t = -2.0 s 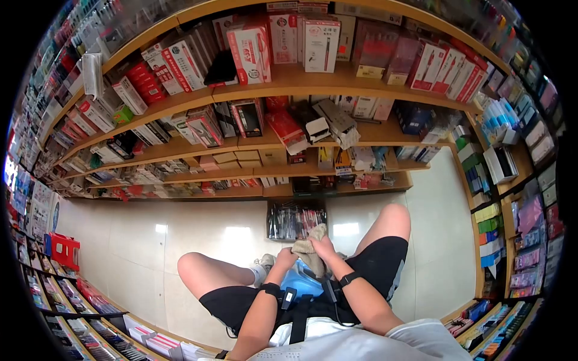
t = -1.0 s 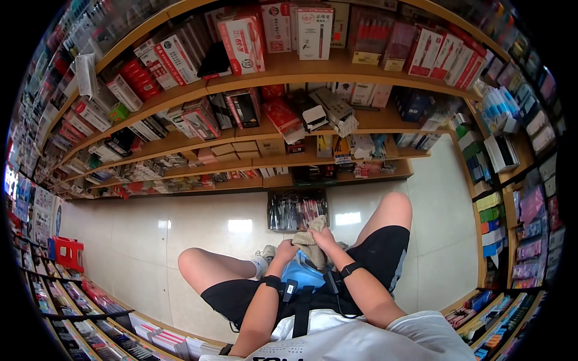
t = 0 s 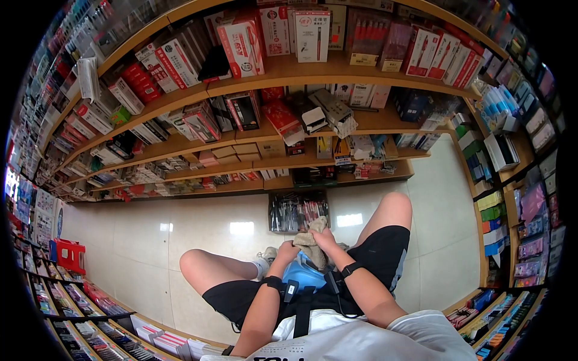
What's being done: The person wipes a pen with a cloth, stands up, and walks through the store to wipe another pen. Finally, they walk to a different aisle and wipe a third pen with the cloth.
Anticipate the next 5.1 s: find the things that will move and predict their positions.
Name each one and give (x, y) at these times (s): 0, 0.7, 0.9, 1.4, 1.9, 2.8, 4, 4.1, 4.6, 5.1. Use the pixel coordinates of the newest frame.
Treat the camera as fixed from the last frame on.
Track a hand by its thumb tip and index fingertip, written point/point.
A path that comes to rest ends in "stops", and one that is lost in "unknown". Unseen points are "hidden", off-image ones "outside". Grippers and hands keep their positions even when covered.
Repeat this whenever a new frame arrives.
beige cloth: (311, 240) (311, 240) (311, 240) (316, 226) (315, 221) (316, 223) (313, 227) (312, 228) (308, 229) (307, 230)
left hand: (299, 247)/(299, 246) (299, 247)/(298, 248) (298, 247)/(298, 246) (307, 239)/(309, 236) (310, 239)/(312, 236) (311, 244)/(308, 244) (310, 248)/(312, 246) (310, 248)/(310, 245) (307, 245)/(307, 245) (304, 246)/(301, 243)
right hand: (309, 230)/(313, 225) (310, 231)/(313, 227) (310, 231)/(313, 227) (319, 215)/(323, 212) (316, 221)/(313, 219) (318, 223)/(315, 220) (314, 223)/(314, 222) (313, 224)/(313, 221) (308, 230)/(309, 224) (308, 235)/(308, 228)

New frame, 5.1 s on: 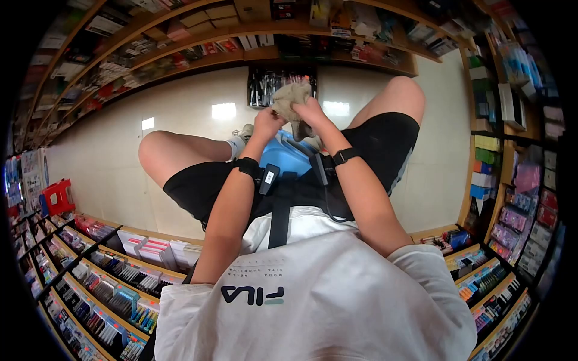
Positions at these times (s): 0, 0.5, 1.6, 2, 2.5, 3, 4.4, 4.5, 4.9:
beige cloth: (290, 100) (289, 101) (301, 78) (360, 99) (356, 29) hidden hidden hidden hidden
clear pen with orange tip: (285, 103) (285, 104) (302, 77) (352, 101) (341, 36) hidden hidden hidden hidden
left hand: (284, 120)/(281, 117) (286, 120)/(283, 117) (294, 102)/(297, 89) (339, 117)/(341, 107) (337, 45)/(340, 43) unknown
right hand: (290, 106)/(291, 98) (289, 106)/(292, 100) (297, 85)/(300, 76) (358, 101)/(366, 91) (363, 20)/(356, 19) unknown

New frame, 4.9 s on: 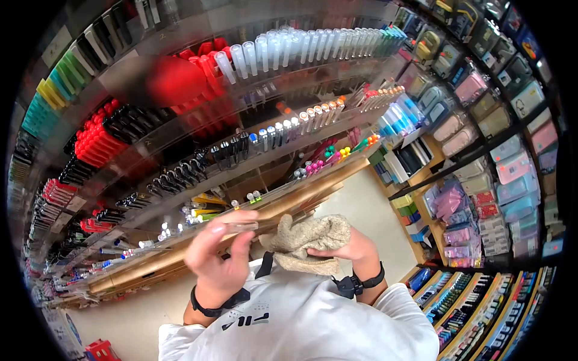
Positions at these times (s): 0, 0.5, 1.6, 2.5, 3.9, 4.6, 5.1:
beige cloth: (305, 239) (346, 216) (317, 255) (258, 271) (259, 268) (256, 268) (224, 289)
clear pen with orange tip: (237, 227) (317, 83) hidden hidden hidden hidden hidden
left hand: (254, 232)/(222, 227) (297, 87)/(269, 57) (316, 161)/(307, 147) (251, 288)/(253, 288) (260, 272)/(256, 273) (254, 277)/(252, 274) (225, 300)/(223, 297)
right hand: (306, 255)/(296, 232) (354, 226)/(336, 217) (313, 255)/(298, 240) (253, 271)/(254, 270) (253, 267)/(257, 265) (251, 267)/(256, 265) (226, 291)/(226, 290)

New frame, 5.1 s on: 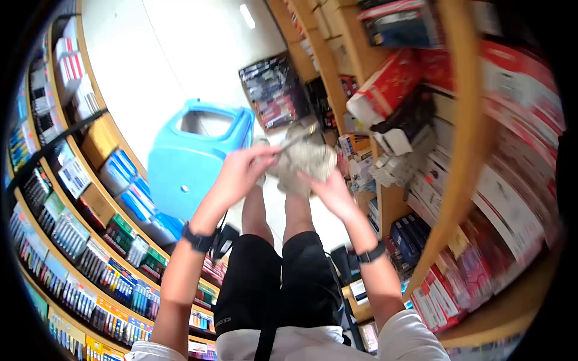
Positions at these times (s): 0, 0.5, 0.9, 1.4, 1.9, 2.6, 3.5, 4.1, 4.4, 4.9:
beige cloth: (302, 162) (393, 348) outside hidden hidden outside outside outside hidden hidden
slim black pen: (291, 143) (222, 346) outside outside hidden outside outside outside hidden hidden
left hand: (269, 161)/(275, 151) (213, 358)/(212, 345) outside outside outside outside outside outside outside unknown
right hand: (301, 174)/(298, 162) (386, 359)/(391, 347) outside unknown

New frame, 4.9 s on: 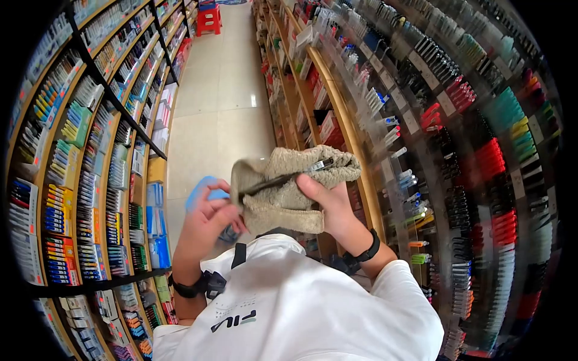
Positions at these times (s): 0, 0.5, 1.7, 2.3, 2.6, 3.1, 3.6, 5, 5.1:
beige cloth: (289, 190) (323, 181) (321, 231) (334, 256) (327, 244) (320, 238) (368, 198) (392, 212) (385, 212)
slim black pen: (285, 178) (315, 164) (274, 195) (278, 231) (297, 224) (301, 206) (306, 188) (402, 181) (401, 174)
left hand: (235, 214)/(232, 187) (264, 182)/(266, 161) (270, 186)/(253, 174) (263, 241)/(263, 227) (300, 230)/(304, 216) (301, 229)/(307, 214) (273, 196)/(272, 175) (339, 217)/(333, 212) (344, 216)/(338, 209)
right hand: (298, 179)/(293, 158) (350, 168)/(340, 140) (302, 249)/(303, 216) (315, 269)/(304, 240) (304, 256)/(304, 224) (304, 240)/(303, 213) (413, 185)/(385, 152) (403, 192)/(389, 189) (394, 186)/(381, 183)

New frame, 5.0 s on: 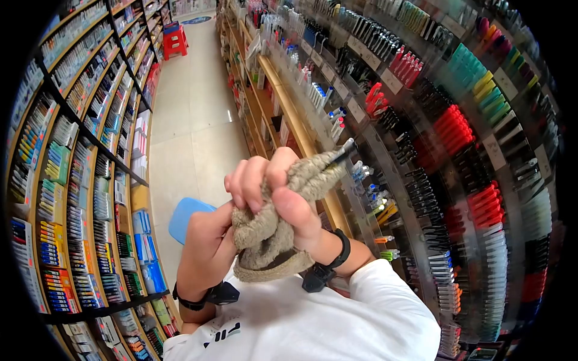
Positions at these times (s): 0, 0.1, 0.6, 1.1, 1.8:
beige cloth: (278, 215) (273, 216) (260, 204) (289, 220) (269, 222)
slim black pen: (307, 178) (306, 169) (276, 161) (283, 167) (292, 174)
left hand: (247, 224)/(247, 219) (251, 223)/(251, 216) (237, 215)/(235, 207) (245, 223)/(247, 224) (231, 218)/(232, 219)
right hand: (279, 192)/(278, 189) (271, 186)/(271, 184) (263, 162)/(247, 118) (318, 143)/(323, 169) (278, 166)/(290, 179)

